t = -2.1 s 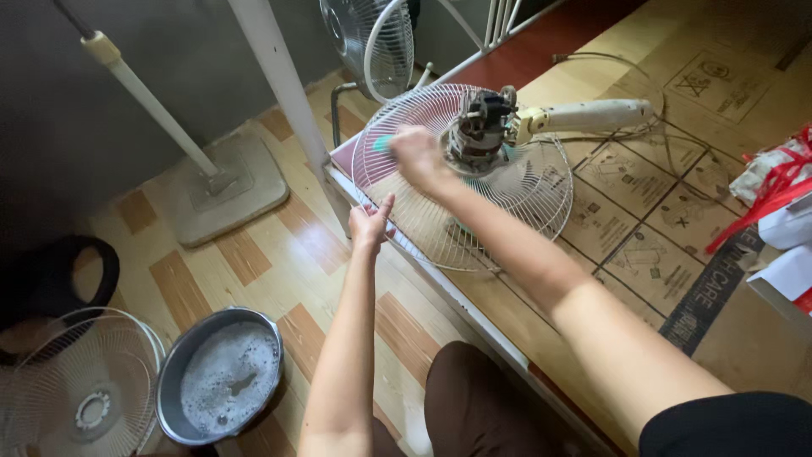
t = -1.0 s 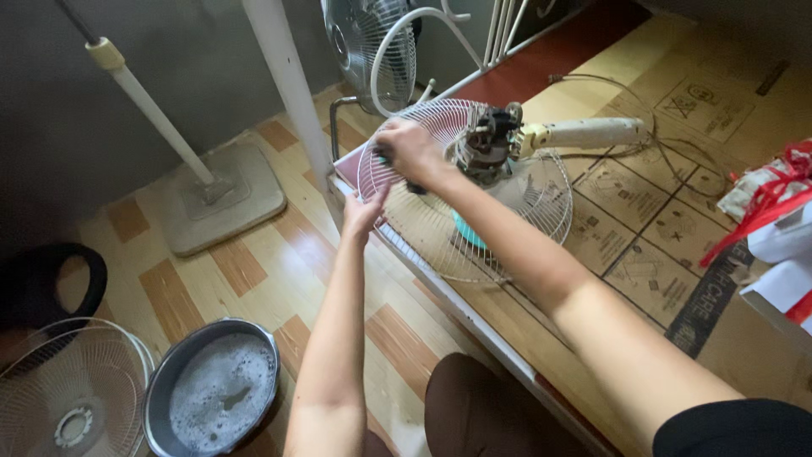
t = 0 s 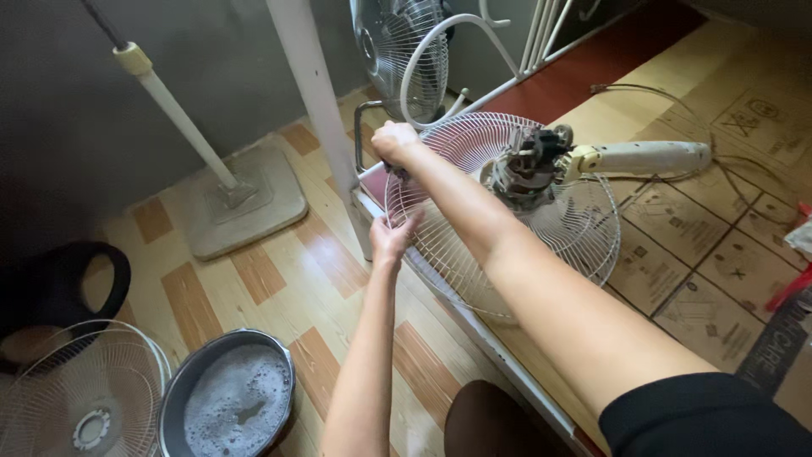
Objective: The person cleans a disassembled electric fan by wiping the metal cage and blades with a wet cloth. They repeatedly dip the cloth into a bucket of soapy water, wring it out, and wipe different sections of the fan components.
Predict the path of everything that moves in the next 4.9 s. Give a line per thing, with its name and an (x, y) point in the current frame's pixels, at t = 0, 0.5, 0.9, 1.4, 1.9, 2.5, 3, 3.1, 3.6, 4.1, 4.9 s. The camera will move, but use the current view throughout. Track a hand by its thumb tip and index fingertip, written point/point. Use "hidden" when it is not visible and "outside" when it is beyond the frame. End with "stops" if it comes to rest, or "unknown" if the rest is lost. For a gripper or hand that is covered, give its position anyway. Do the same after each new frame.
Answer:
dark grey cloth: (396, 168) (407, 160) (459, 136) (467, 169) (467, 208) (545, 253) (575, 217) (591, 214) (582, 199) (567, 223) (576, 223)
fan head with white cage and teal blades: (510, 199) (519, 196) (516, 198) (509, 198) (508, 196) (528, 206) (523, 205) (524, 208) (522, 202) stops
left hand: (421, 212)/(398, 213) (426, 210)/(404, 205) (425, 217)/(401, 215) (419, 211)/(412, 220) (418, 216)/(399, 220) (537, 263)/(516, 227) (548, 282)/(516, 230) (545, 280)/(517, 230) stops
right hand: (382, 155)/(381, 153) (402, 164)/(397, 161) (426, 135)/(435, 121) (450, 162)/(463, 157) (471, 216)/(472, 211) (565, 259)/(539, 240) (587, 228)/(563, 221) (594, 207)/(578, 198) (601, 194)/(579, 185) (590, 233)/(565, 221) (601, 218)/(579, 203)

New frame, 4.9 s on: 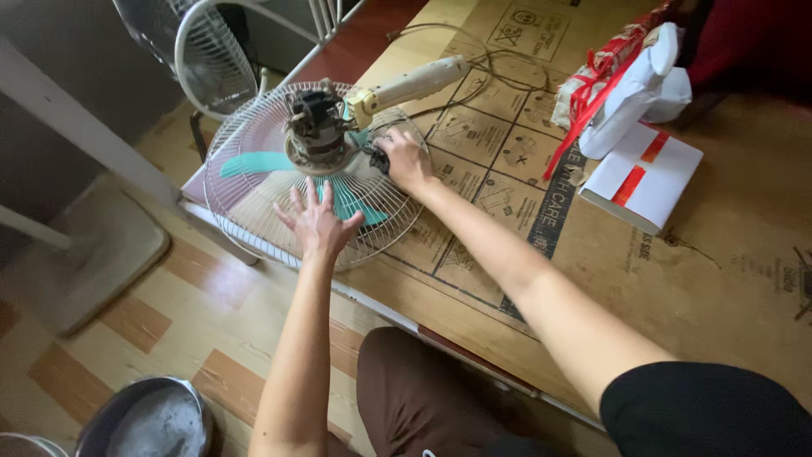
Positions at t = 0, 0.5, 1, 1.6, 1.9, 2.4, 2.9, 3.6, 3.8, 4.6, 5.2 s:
dark grey cloth: (379, 157) (388, 144) (370, 156) (409, 141) (399, 182) (415, 173) (410, 167) (405, 177) (408, 175) (421, 172) (427, 173)
left hand: (365, 216)/(327, 180) (365, 218)/(327, 180) (363, 217)/(325, 180) (363, 219)/(339, 183) (368, 211)/(362, 181) (365, 209)/(353, 187) (366, 209)/(356, 183) (352, 215)/(321, 185) (355, 210)/(321, 184) (359, 206)/(328, 176) (363, 207)/(338, 179)
right hand: (396, 146)/(375, 139) (407, 136)/(389, 120) (378, 154)/(356, 147) (418, 126)/(407, 122) (392, 165)/(387, 160) (328, 175)/(322, 168) (369, 165)/(358, 147) (319, 182)/(302, 165) (333, 180)/(317, 168) (366, 178)/(365, 157) (359, 170)/(349, 144)

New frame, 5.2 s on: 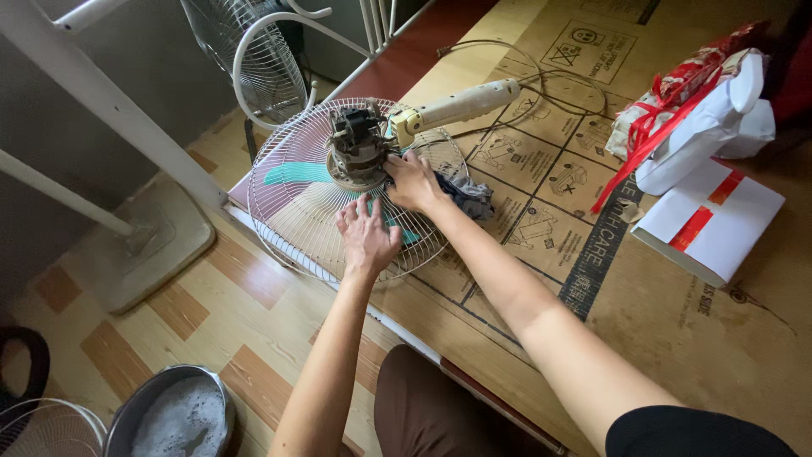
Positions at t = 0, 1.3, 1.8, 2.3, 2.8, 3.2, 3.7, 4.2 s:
dark grey cloth: (462, 196) (465, 197) (465, 194) (467, 194) (462, 191) (458, 197) (463, 197) (436, 181)
right hand: (392, 188)/(385, 162) (392, 173)/(385, 172) (402, 163)/(395, 155) (397, 180)/(392, 174) (394, 172)/(390, 149) (382, 170)/(388, 160) (389, 175)/(387, 164) (441, 165)/(427, 157)

